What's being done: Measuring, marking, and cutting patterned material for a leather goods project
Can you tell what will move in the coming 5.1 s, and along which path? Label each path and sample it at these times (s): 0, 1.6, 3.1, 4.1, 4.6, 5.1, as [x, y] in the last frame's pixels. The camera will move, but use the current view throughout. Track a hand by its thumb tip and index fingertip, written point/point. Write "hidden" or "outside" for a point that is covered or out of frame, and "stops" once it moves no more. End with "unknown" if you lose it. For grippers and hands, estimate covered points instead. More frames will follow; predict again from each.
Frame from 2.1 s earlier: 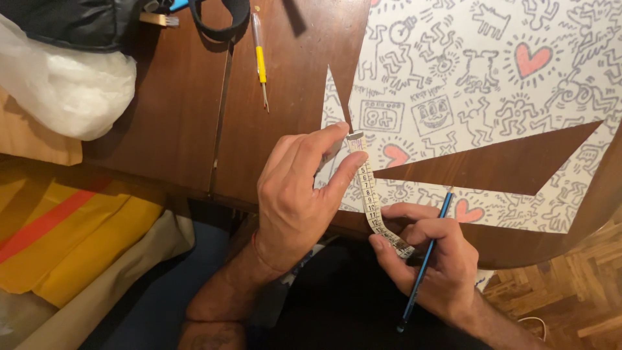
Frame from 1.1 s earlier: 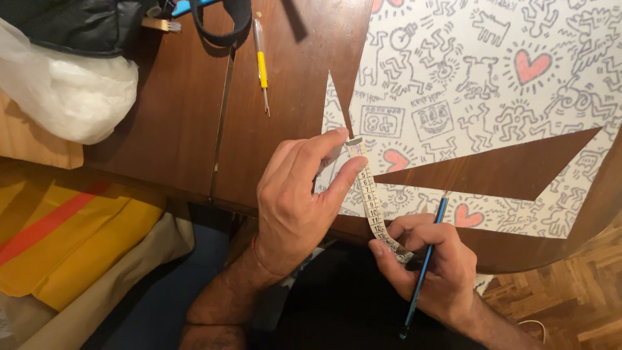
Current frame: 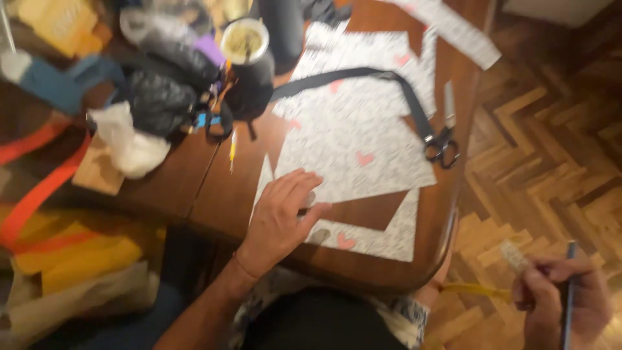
blue pencil: [569, 294] [397, 254] [432, 254] [399, 264] [496, 263] [430, 302]
U-shaped patterned fabric piece: [336, 237] [326, 213] [314, 212] [311, 223] [370, 254] [341, 242]
wide patterned fabric strip: [452, 27] [452, 27] [196, 133] hidden hidden hidden
left hand: [326, 204]/[320, 180] [396, 140]/[398, 111] [188, 76]/[192, 64] [396, 101]/[373, 130] [316, 258]/[341, 198] [320, 285]/[318, 224]
right hand: [531, 272]/[549, 279] [374, 241]/[382, 225] [411, 222]/[407, 222] [378, 248]/[380, 242] [443, 225]/[437, 217] [425, 288]/[415, 270]

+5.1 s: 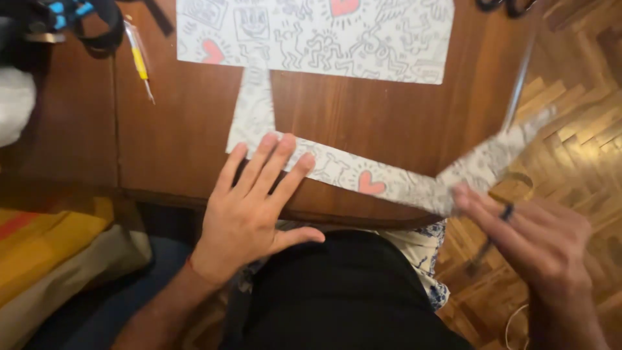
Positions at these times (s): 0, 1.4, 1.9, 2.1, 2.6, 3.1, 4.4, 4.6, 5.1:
blue pencil: [491, 239] hidden hidden hidden [494, 234] [612, 173] outside outside outside
U-shaped patterned fabric piece: [352, 175] [343, 154] [339, 164] [348, 169] [360, 203] [419, 139] outside [453, 17] [528, 8]
left hand: [330, 238]/[311, 154] [293, 251]/[266, 176] [214, 165]/[208, 142] [227, 159]/[228, 131] [246, 228]/[246, 205] [244, 146]/[254, 132] outside outside [450, 50]/[480, 91]

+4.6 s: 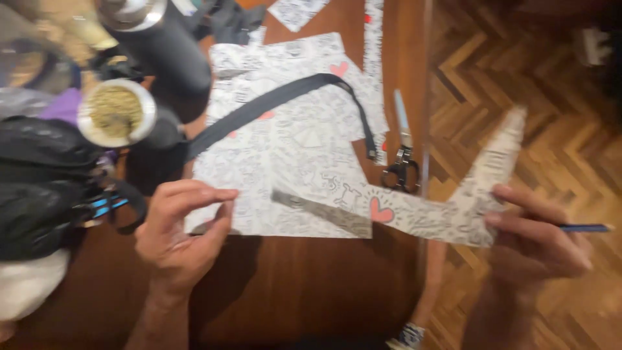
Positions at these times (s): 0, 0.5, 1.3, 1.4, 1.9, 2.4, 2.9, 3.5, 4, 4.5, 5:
blue pencil: [573, 228] [499, 234] [508, 271] [508, 272] [517, 271] [515, 268] [516, 265] [511, 294] [414, 285] [513, 283] [489, 265]
U-shaped patterned fabric piece: [369, 206] [411, 211] [386, 198] [387, 202] [387, 230] [394, 232] [402, 230] [392, 284] [302, 295] [301, 302] [301, 302]
left hand: [228, 197]/[219, 197] [360, 258]/[385, 273] [368, 192]/[331, 153] [355, 186]/[320, 146] [293, 182]/[263, 150] [264, 192]/[283, 190] [272, 197]/[285, 222] [297, 325]/[291, 280] [241, 287]/[194, 322] [279, 229]/[246, 191] [344, 133]/[357, 130]
right hand: [506, 203]/[491, 217] [479, 204]/[486, 222] [492, 233]/[502, 249] [492, 235]/[500, 253] [509, 238]/[508, 257] [493, 242]/[513, 255] [499, 237]/[517, 242] [496, 268]/[499, 258] [400, 284]/[400, 275] [488, 276]/[504, 285] [471, 249]/[479, 251]

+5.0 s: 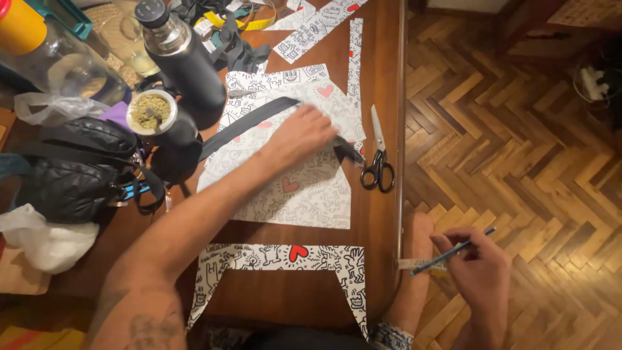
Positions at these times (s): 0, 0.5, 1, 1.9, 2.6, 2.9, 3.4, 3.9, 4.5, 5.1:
white and yellow measuring tape: [412, 263] hidden hidden [396, 240] [363, 230] [360, 237] [345, 250] [377, 255] [415, 258] [341, 216]
blue pencil: [453, 251] [376, 226] [374, 223] [341, 235] [388, 207] [403, 213] [389, 220] [425, 228] [438, 261] [373, 208]
black zipper: [282, 105] [243, 248] stops
patterned fabric strip with face drawing: [282, 77] [282, 77] [282, 77] [285, 113] [315, 168] [302, 189] [288, 192] [281, 209] [241, 207] [291, 211]
large patterned fabric panel: [296, 175] [296, 175] [286, 172] [280, 189] [281, 173] stops
left hand: [325, 138]/[336, 135] [310, 176]/[309, 153] [301, 147]/[301, 133] [253, 94]/[256, 86] [317, 141]/[320, 142] [304, 170]/[308, 164] [274, 189]/[283, 185] [215, 211]/[218, 208] [248, 202]/[249, 190] [295, 198]/[310, 187]
right hand: [436, 237]/[444, 239] [357, 223]/[363, 216] [355, 216]/[362, 205] [322, 229]/[329, 219] [371, 182]/[340, 174] [354, 185]/[351, 186] [336, 209]/[341, 207] [373, 215]/[372, 216] [421, 256]/[426, 246] [345, 214]/[343, 202]

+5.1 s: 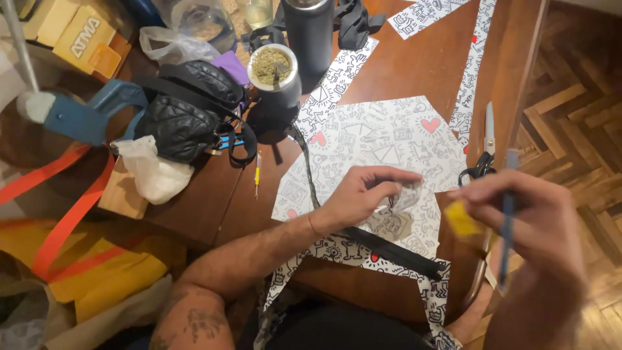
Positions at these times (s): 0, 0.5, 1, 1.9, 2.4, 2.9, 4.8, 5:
white and yellow measuring tape: [463, 218] [412, 183] [410, 178] [414, 180] [413, 179] [487, 248] [519, 155] [517, 170]
blue pencil: [508, 219] [468, 197] [462, 194] [468, 197] [463, 195] [504, 191] [565, 210] [554, 222]
patterned fabric strip with face drawing: [400, 199] [405, 193] [409, 189] [413, 190] [411, 188] [392, 187] hidden [394, 114]
left hand: [401, 186]/[421, 177] [408, 196]/[400, 143] [412, 190]/[408, 149] [405, 182]/[403, 155] [407, 182]/[401, 155] [396, 175]/[401, 167] [422, 69]/[407, 76] [416, 195]/[423, 186]
right hand: [469, 217]/[468, 204] [428, 190]/[439, 176] [423, 183]/[434, 171] [427, 189]/[438, 174] [416, 193]/[426, 166] [474, 164]/[467, 153] [536, 168]/[540, 172] [535, 179]/[538, 187]

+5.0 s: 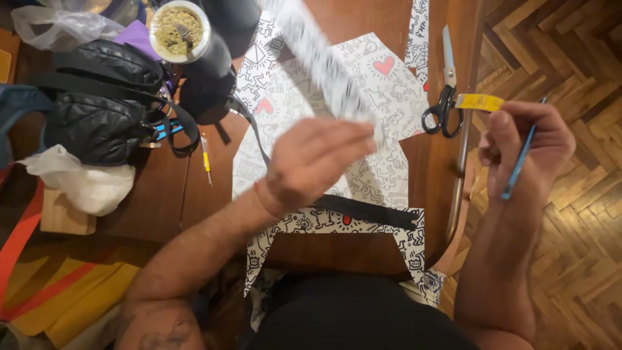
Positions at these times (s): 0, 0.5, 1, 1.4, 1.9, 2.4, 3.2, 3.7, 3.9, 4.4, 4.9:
white and yellow measuring tape: [479, 102] [361, 165] [360, 165] [354, 173] [361, 177] [359, 156] [350, 167] [349, 168] [349, 166] [358, 162] [356, 161]
blue pencil: [522, 153] [406, 172] [392, 175] [386, 173] [394, 176] [391, 168] [374, 178] [374, 177] [373, 177] [390, 156] [393, 160]
patterned fabric strip with face drawing: [326, 63] [316, 120] [345, 116] stops
left hand: [367, 154]/[373, 142] [340, 184]/[326, 174] [354, 199]/[349, 121] [351, 195]/[348, 119] [355, 198]/[348, 118] [356, 197]/[348, 119] [348, 163]/[346, 118] [346, 163]/[346, 117] [350, 164]/[346, 116] [348, 159]/[346, 114] [348, 158]/[347, 115]
right hand: [498, 109]/[503, 116] [372, 166]/[369, 161] [371, 173]/[366, 164] [363, 178]/[364, 168] [380, 180]/[368, 169] [364, 160]/[368, 168] [356, 168]/[377, 169] [355, 168]/[377, 170] [355, 168]/[375, 169] [366, 159]/[373, 156] [371, 162]/[375, 154]

